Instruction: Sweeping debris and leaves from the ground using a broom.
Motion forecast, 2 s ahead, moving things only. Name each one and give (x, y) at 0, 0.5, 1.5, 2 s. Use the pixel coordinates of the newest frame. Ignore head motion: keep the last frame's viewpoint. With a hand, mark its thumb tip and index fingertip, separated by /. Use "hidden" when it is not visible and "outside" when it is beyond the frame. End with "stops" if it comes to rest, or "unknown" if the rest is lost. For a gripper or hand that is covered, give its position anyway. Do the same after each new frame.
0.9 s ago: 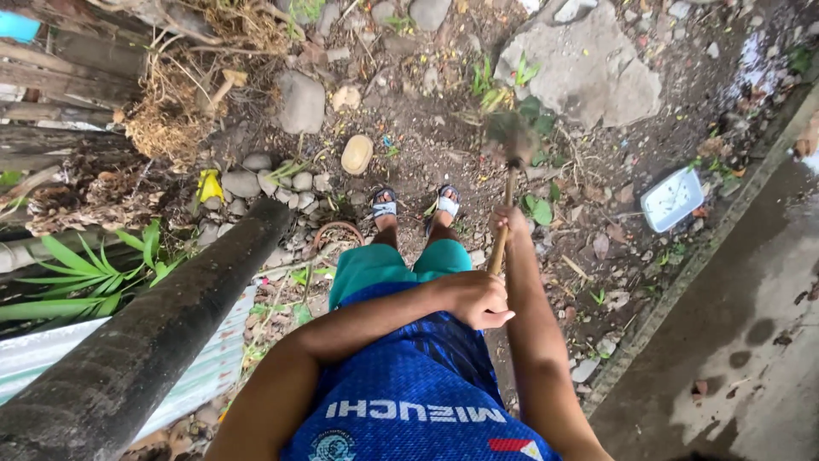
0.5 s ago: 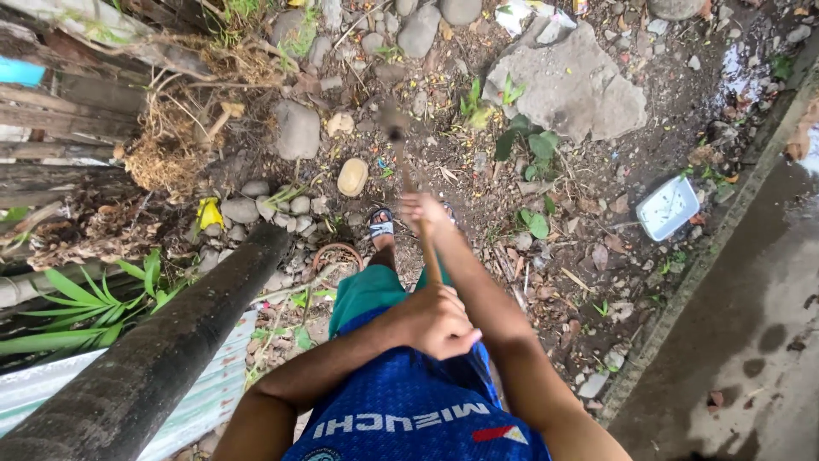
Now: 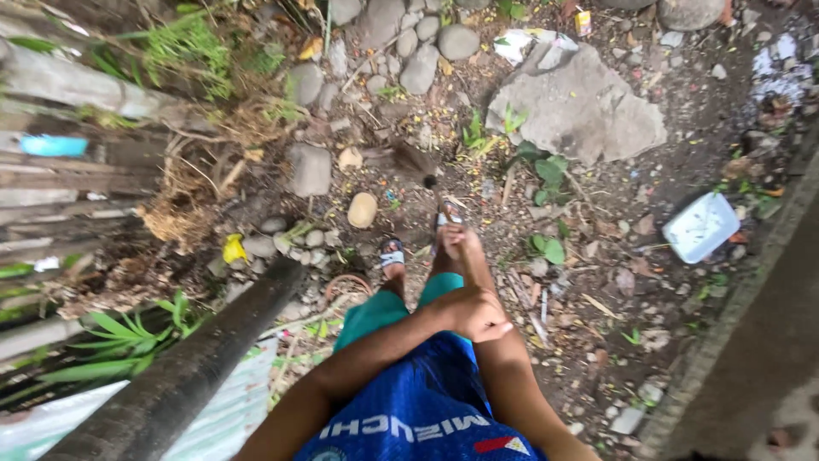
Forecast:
broom with wooden handle: (436, 199) (484, 195) (452, 164) (337, 133)
left hand: (507, 329)/(485, 327) (575, 357)/(532, 352) (442, 279)/(406, 274) (377, 203)/(355, 211)
right hand: (454, 225)/(449, 222) (469, 221)/(469, 221) (460, 199)/(457, 195) (346, 163)/(344, 163)

